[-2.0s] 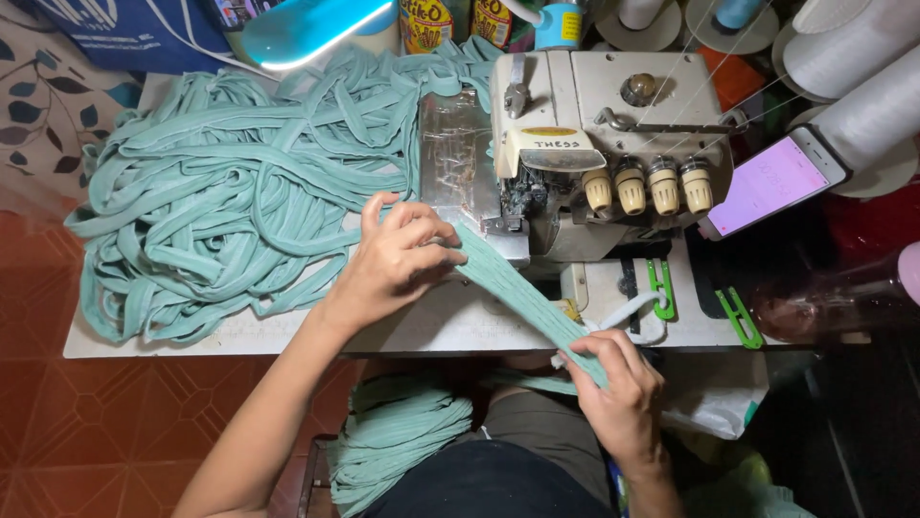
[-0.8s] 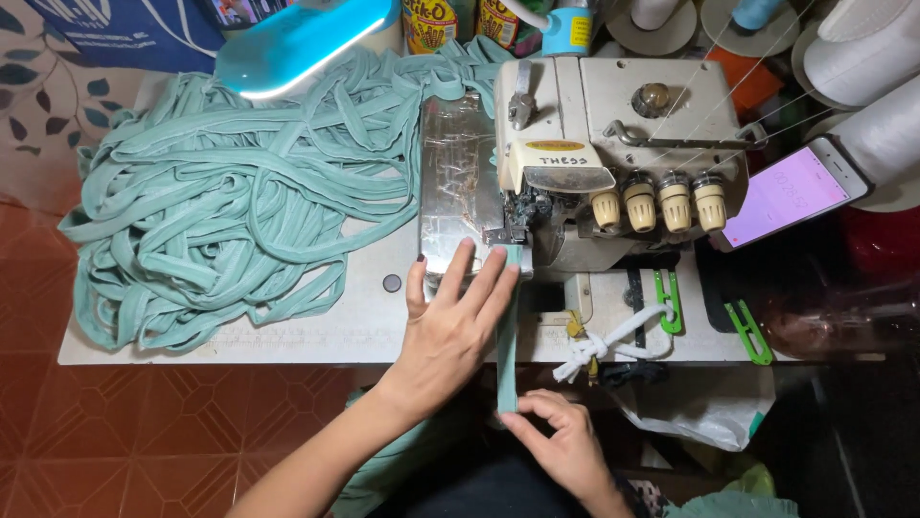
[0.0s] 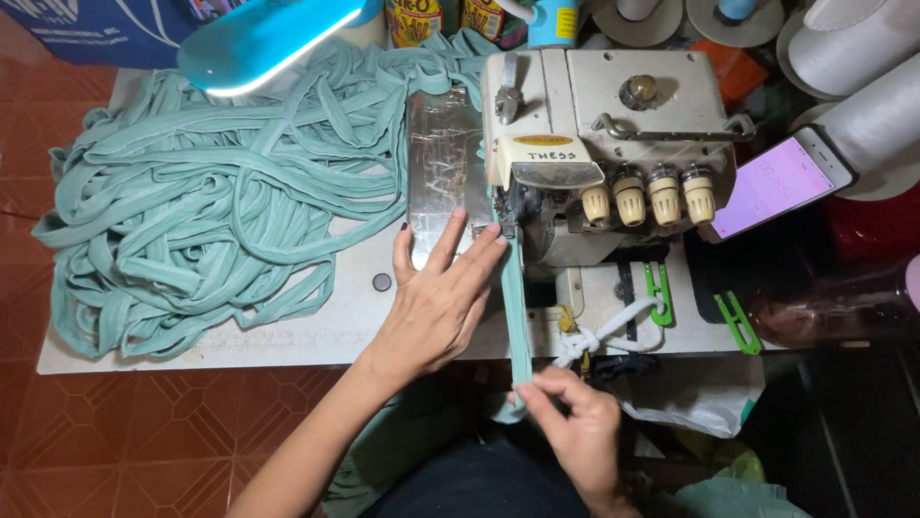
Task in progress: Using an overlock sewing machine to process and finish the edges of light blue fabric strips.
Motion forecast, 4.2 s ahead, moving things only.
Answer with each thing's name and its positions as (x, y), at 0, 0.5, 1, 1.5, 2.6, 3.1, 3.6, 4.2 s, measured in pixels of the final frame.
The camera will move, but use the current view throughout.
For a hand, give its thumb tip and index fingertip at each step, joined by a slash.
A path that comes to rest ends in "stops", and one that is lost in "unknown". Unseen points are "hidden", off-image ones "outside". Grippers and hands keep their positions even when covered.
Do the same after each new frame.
light blue fabric strip: (517, 317) (512, 295) (509, 331) (503, 351) (529, 375) (516, 330) (512, 291) (517, 292)
left hand: (482, 290)/(503, 241) (489, 305)/(517, 255) (468, 403)/(480, 381) (499, 478)/(509, 461) (471, 301)/(503, 276) (474, 286)/(518, 269) (498, 307)/(516, 267) (450, 297)/(504, 251)
right hand: (520, 388)/(522, 382) (516, 319)/(511, 321) (502, 422)/(506, 416) (492, 493)/(493, 489) outside (506, 425)/(488, 438) (503, 327)/(486, 333) (718, 376)/(700, 369)

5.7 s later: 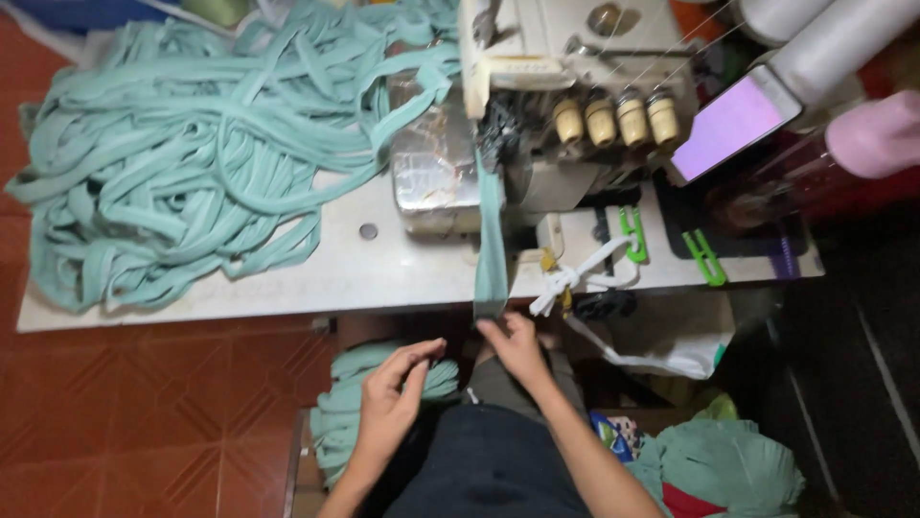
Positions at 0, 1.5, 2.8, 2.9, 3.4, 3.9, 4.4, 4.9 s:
light blue fabric strip: (492, 245) (488, 279) (493, 251) (493, 246) (489, 205) (486, 233) stops
left hand: (423, 361)/(441, 344) (490, 406)/(489, 393) (447, 217)/(494, 192) (452, 217)/(493, 192) (475, 226)/(499, 182) (463, 266)/(475, 238) (489, 274)/(487, 276) (501, 296)/(494, 278)
right hand: (485, 325)/(490, 324) (489, 415)/(500, 396) (492, 299)/(480, 305) (491, 288)/(479, 293) (490, 220)/(481, 236) (488, 278)/(484, 257) (497, 282)/(490, 260) (493, 289)/(485, 291)

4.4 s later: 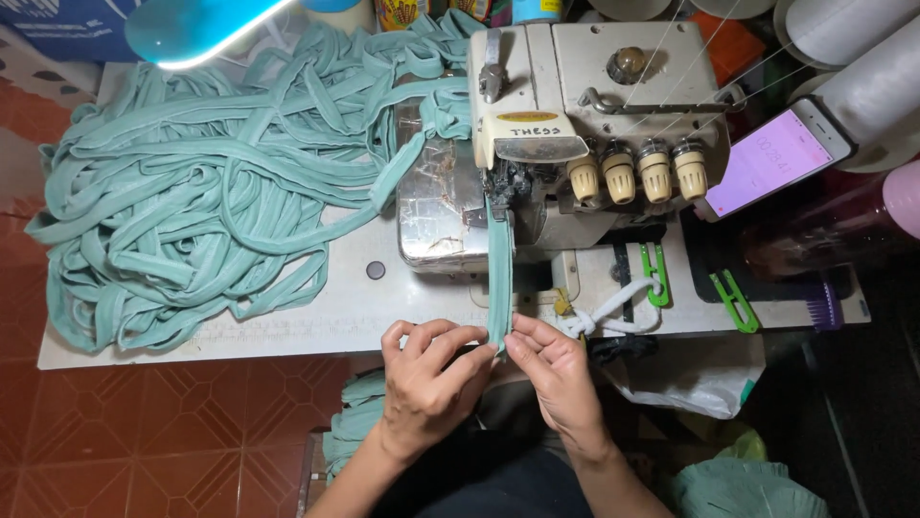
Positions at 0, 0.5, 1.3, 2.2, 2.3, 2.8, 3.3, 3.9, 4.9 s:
light blue fabric strip: (499, 281) (500, 280) (500, 246) (431, 114) (390, 142) (336, 141) (389, 215) stops
left hand: (495, 350)/(492, 351) (506, 381)/(500, 356) (474, 267)/(491, 259) (488, 263)/(500, 227) (439, 199)/(443, 181) (173, 127)/(152, 125) (358, 406)/(358, 391) (357, 386)/(348, 380) (363, 417)/(356, 423)
right hand: (507, 341)/(500, 314) (501, 351)/(493, 353) (499, 282)/(498, 304) (533, 265)/(538, 313) (526, 290)/(530, 338) (525, 337)/(531, 380) (431, 422)/(437, 420) (387, 396)/(377, 380) (359, 449)/(355, 422)

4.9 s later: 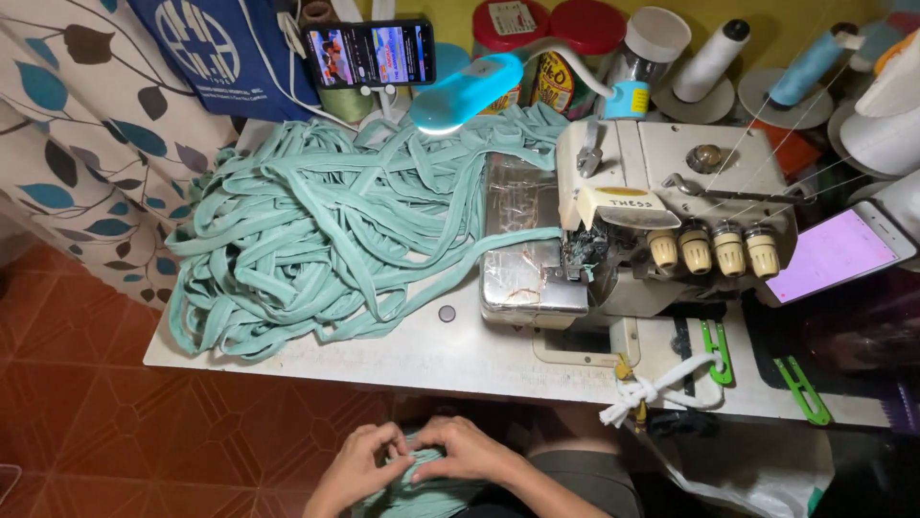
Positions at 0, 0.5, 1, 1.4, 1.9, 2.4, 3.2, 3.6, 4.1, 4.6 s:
light blue fabric strip: (413, 460) (367, 475) (269, 498) (522, 430) (570, 335) (590, 338) (587, 347) (566, 352) (574, 362) (580, 356)
left hand: (413, 452)/(405, 458) (343, 502)/(331, 502) outside (529, 453)/(518, 446) (571, 264)/(542, 256) (540, 323)/(538, 281) (523, 279)/(535, 266) (519, 293)/(529, 278) (535, 322)/(580, 278) (544, 331)/(578, 281)
right hand: (412, 481)/(407, 455) (415, 453)/(416, 451) (430, 448)/(430, 447) (521, 480)/(522, 383) (582, 409)/(578, 361) (647, 405)/(638, 395) (650, 410)/(654, 416) (604, 435)/(607, 396) (565, 439)/(556, 447) (577, 426)/(562, 434)

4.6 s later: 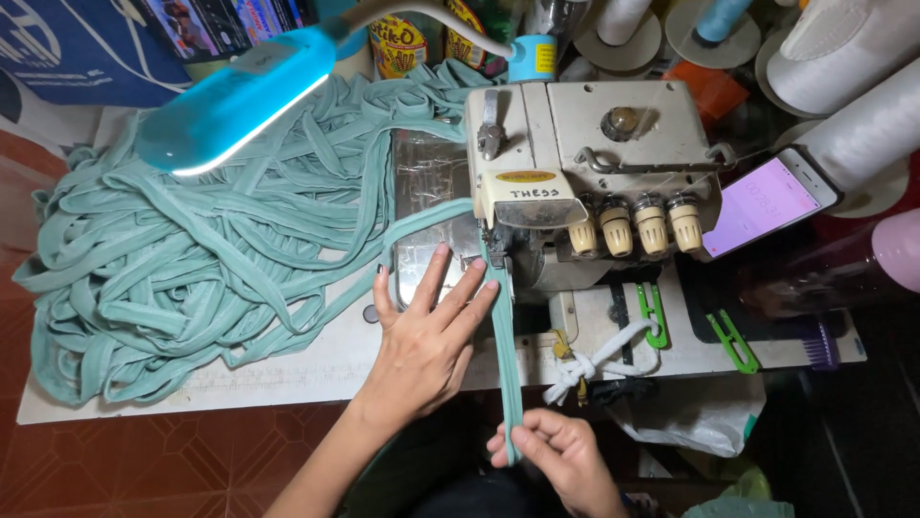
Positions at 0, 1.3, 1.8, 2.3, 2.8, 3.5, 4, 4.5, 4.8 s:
light blue fabric strip: (507, 360) (500, 364) (495, 383) (496, 385) (516, 408) (503, 352) (494, 318) (504, 352) (503, 373)
left hand: (465, 338)/(494, 283) (472, 482)/(482, 459) outside/(493, 487) outside (436, 351)/(482, 332) (447, 327)/(504, 312) (464, 323)/(487, 294) (438, 420)/(459, 386) (474, 489)/(484, 466)
right hand: (511, 431)/(498, 440) (504, 478)/(509, 474) outside outside/(480, 503) outside (500, 429)/(487, 431) (487, 336)/(476, 349) (503, 443)/(503, 419) (505, 509)/(512, 510)

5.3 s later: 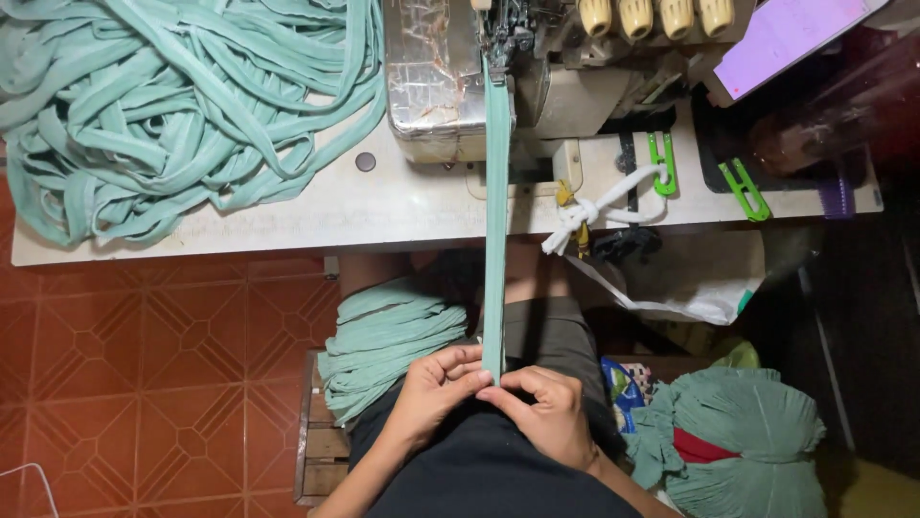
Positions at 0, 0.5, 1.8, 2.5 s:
light blue fabric strip: (494, 237) (500, 243) (497, 175) (490, 105)
left hand: (488, 376)/(494, 352) (481, 371)/(466, 316) (452, 128)/(490, 107) (463, 122)/(488, 106)
right hand: (483, 389)/(495, 390) (488, 386)/(485, 375) (496, 268)/(499, 282) (493, 147)/(483, 165)

